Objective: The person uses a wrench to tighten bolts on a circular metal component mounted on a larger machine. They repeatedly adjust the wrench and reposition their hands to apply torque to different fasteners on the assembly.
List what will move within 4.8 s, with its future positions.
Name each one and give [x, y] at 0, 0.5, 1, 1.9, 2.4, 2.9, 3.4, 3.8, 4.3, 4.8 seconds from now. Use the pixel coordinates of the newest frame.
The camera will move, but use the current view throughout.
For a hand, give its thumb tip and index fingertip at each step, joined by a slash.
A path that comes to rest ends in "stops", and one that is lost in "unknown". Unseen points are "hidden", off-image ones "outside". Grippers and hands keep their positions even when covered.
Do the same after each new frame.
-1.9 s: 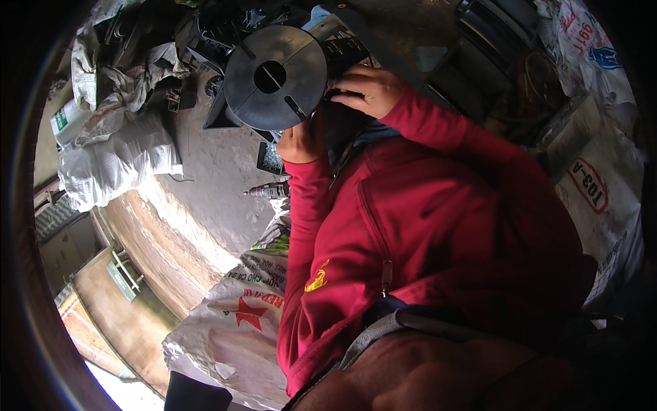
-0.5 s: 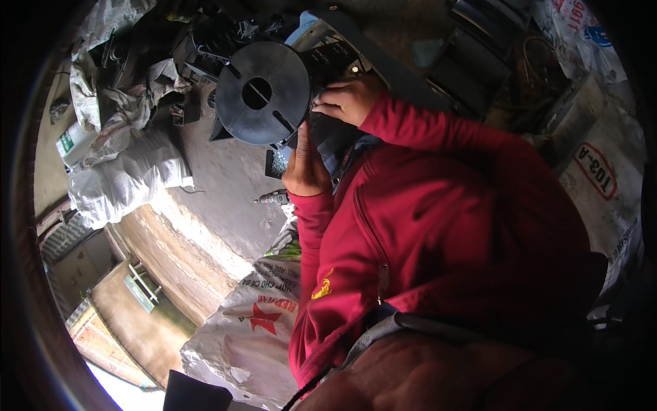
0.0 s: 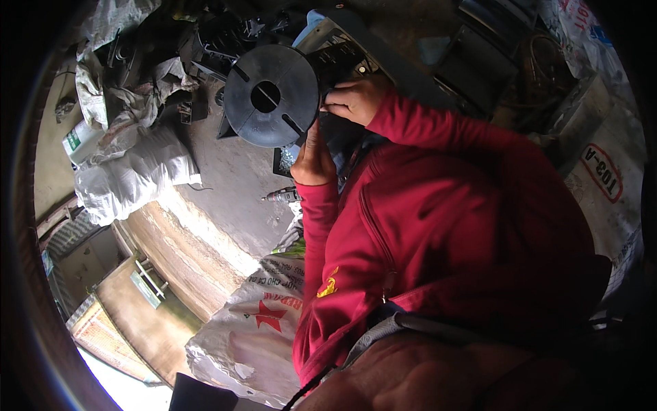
small silver wrench: [319, 111] [314, 117] [315, 111] [311, 122] [315, 120] [311, 115] [308, 113] [306, 112] [311, 116] [316, 120]
right hand: [324, 110]/[331, 104] [324, 108]/[329, 102] [324, 111]/[328, 104] [362, 76]/[329, 29] [366, 88]/[335, 36] [362, 91]/[330, 38] stops

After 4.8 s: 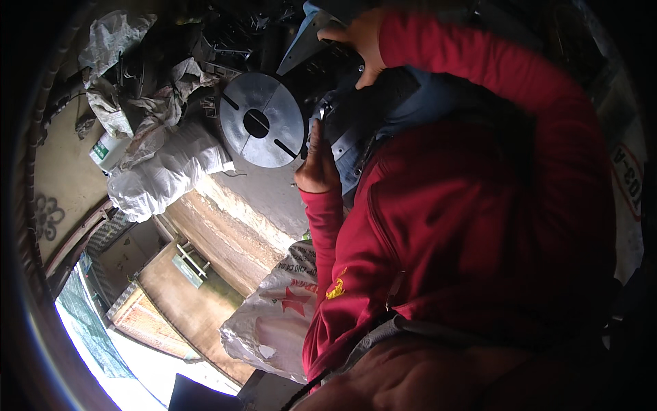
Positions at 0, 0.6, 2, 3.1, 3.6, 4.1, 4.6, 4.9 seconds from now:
left hand: [311, 140]/[304, 116] [315, 137]/[306, 116] [332, 135]/[328, 128] [320, 125]/[308, 114] [317, 140]/[300, 120] [320, 137]/[303, 117] [329, 134]/[314, 115] [325, 131]/[308, 115]
right hand: [363, 81]/[321, 27] [362, 78]/[321, 24] [372, 62]/[348, 26] [327, 105]/[326, 99] [325, 104]/[325, 99] [330, 104]/[327, 97] [327, 102]/[330, 94] [331, 97]/[329, 90]

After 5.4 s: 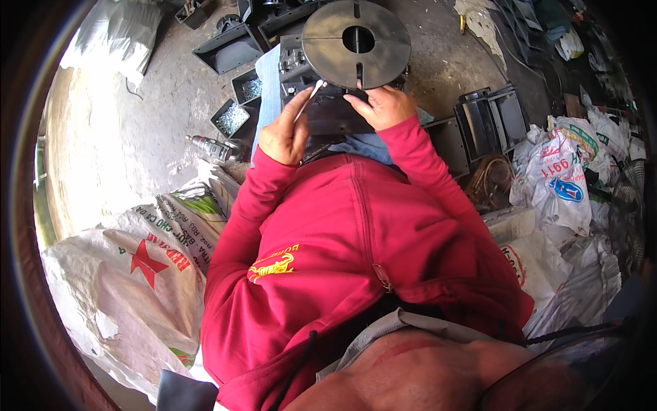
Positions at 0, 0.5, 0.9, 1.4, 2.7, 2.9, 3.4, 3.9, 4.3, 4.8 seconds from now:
small silver wrench: [309, 99] hidden hidden hidden hidden hidden [323, 90] [321, 125] [344, 148] [341, 147]
left hand: [302, 116]/[306, 93] [323, 113]/[338, 87] [316, 110]/[329, 88] [316, 112]/[329, 88] [304, 108]/[316, 84] [301, 110]/[315, 85] [296, 113]/[318, 90] [311, 132]/[315, 120] [335, 155]/[339, 135] [330, 146]/[323, 141]
right hand: [351, 98]/[357, 87] [348, 93]/[352, 86] [348, 94]/[352, 88] [347, 93]/[352, 90] [368, 90]/[375, 50] [368, 90]/[375, 49] [367, 90]/[372, 55] [370, 89]/[380, 48] [393, 110]/[408, 73] [433, 74]/[400, 70]

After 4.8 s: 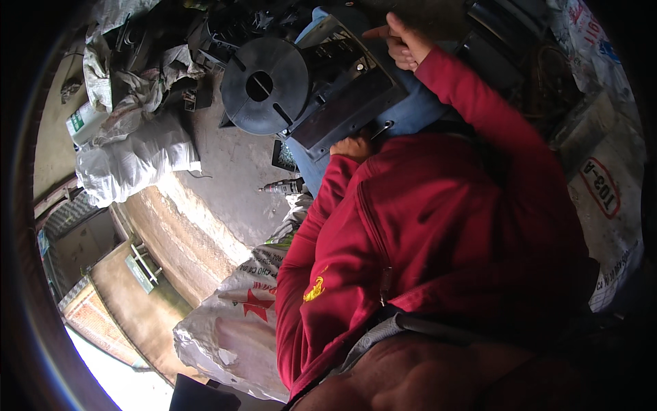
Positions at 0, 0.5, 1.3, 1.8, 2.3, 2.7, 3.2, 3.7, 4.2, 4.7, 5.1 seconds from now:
small silver wrench: [379, 133] [379, 135] [381, 124] [360, 120] [335, 108] [317, 101] [318, 103] [317, 108] [313, 146] [309, 108] [314, 112]
left hand: [367, 139]/[361, 136] [369, 144]/[365, 135] [372, 135]/[372, 117] [351, 133]/[345, 121] [314, 111]/[303, 104] [314, 110]/[306, 101] [315, 111]/[307, 102] [314, 113]/[306, 102] [322, 165]/[315, 148] [311, 138]/[302, 113] [315, 140]/[303, 117]
right hand: [385, 20]/[362, 37] [412, 25]/[371, 49] [362, 80]/[336, 117] [354, 100]/[344, 116] [336, 97]/[331, 89] [329, 105]/[327, 98] [329, 106]/[321, 96] [322, 105]/[320, 97] [323, 103]/[321, 97] [329, 100]/[327, 94] [328, 101]/[326, 94]

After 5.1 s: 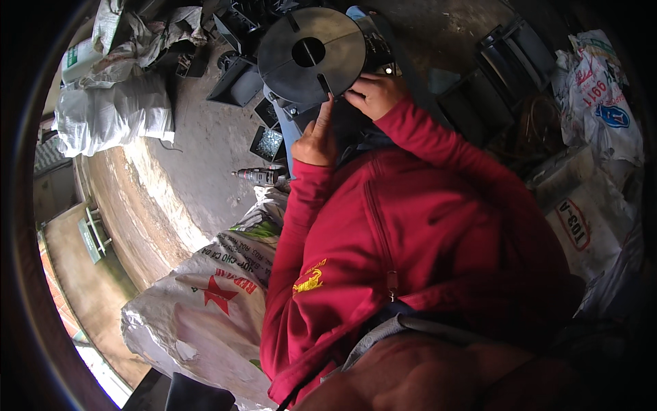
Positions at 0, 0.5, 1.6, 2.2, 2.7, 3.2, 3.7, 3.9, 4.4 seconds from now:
small silver wrench: [331, 100] hidden [329, 100] [322, 106] [317, 110] [351, 145] [365, 151] [360, 157] [361, 157]
left hand: [321, 128]/[322, 101] [322, 130]/[321, 102] [322, 126]/[325, 100] [315, 128]/[316, 102] [324, 117]/[315, 107] [347, 152]/[349, 144] [359, 160]/[358, 151] [357, 164]/[357, 156] [353, 164]/[355, 154]
right hand: [344, 94]/[344, 87] [346, 94]/[348, 88] [345, 95]/[347, 89] [345, 95]/[345, 88] [340, 95]/[338, 86] [377, 136]/[372, 133] [376, 145]/[367, 137] [368, 148]/[362, 142] [375, 148]/[374, 141]

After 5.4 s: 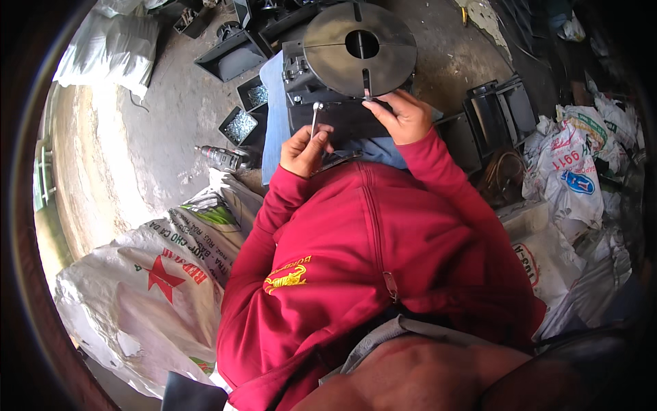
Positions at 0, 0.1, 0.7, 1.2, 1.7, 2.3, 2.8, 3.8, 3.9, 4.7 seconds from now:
small silver wrench: [314, 120] [316, 122] [323, 130] [325, 116] [340, 94] [320, 104] hidden hidden hidden hidden
left hand: [322, 132]/[329, 127] [322, 136]/[330, 130] [322, 146]/[329, 135] [315, 139]/[318, 112] [315, 122]/[330, 97] [309, 119]/[322, 93] [316, 121]/[325, 92] [310, 122]/[319, 95] stops
right hand: [373, 109]/[373, 98] [366, 105]/[369, 96] [355, 97]/[361, 90] [351, 96]/[363, 89] [348, 96]/[354, 88] [345, 98]/[350, 93] stops

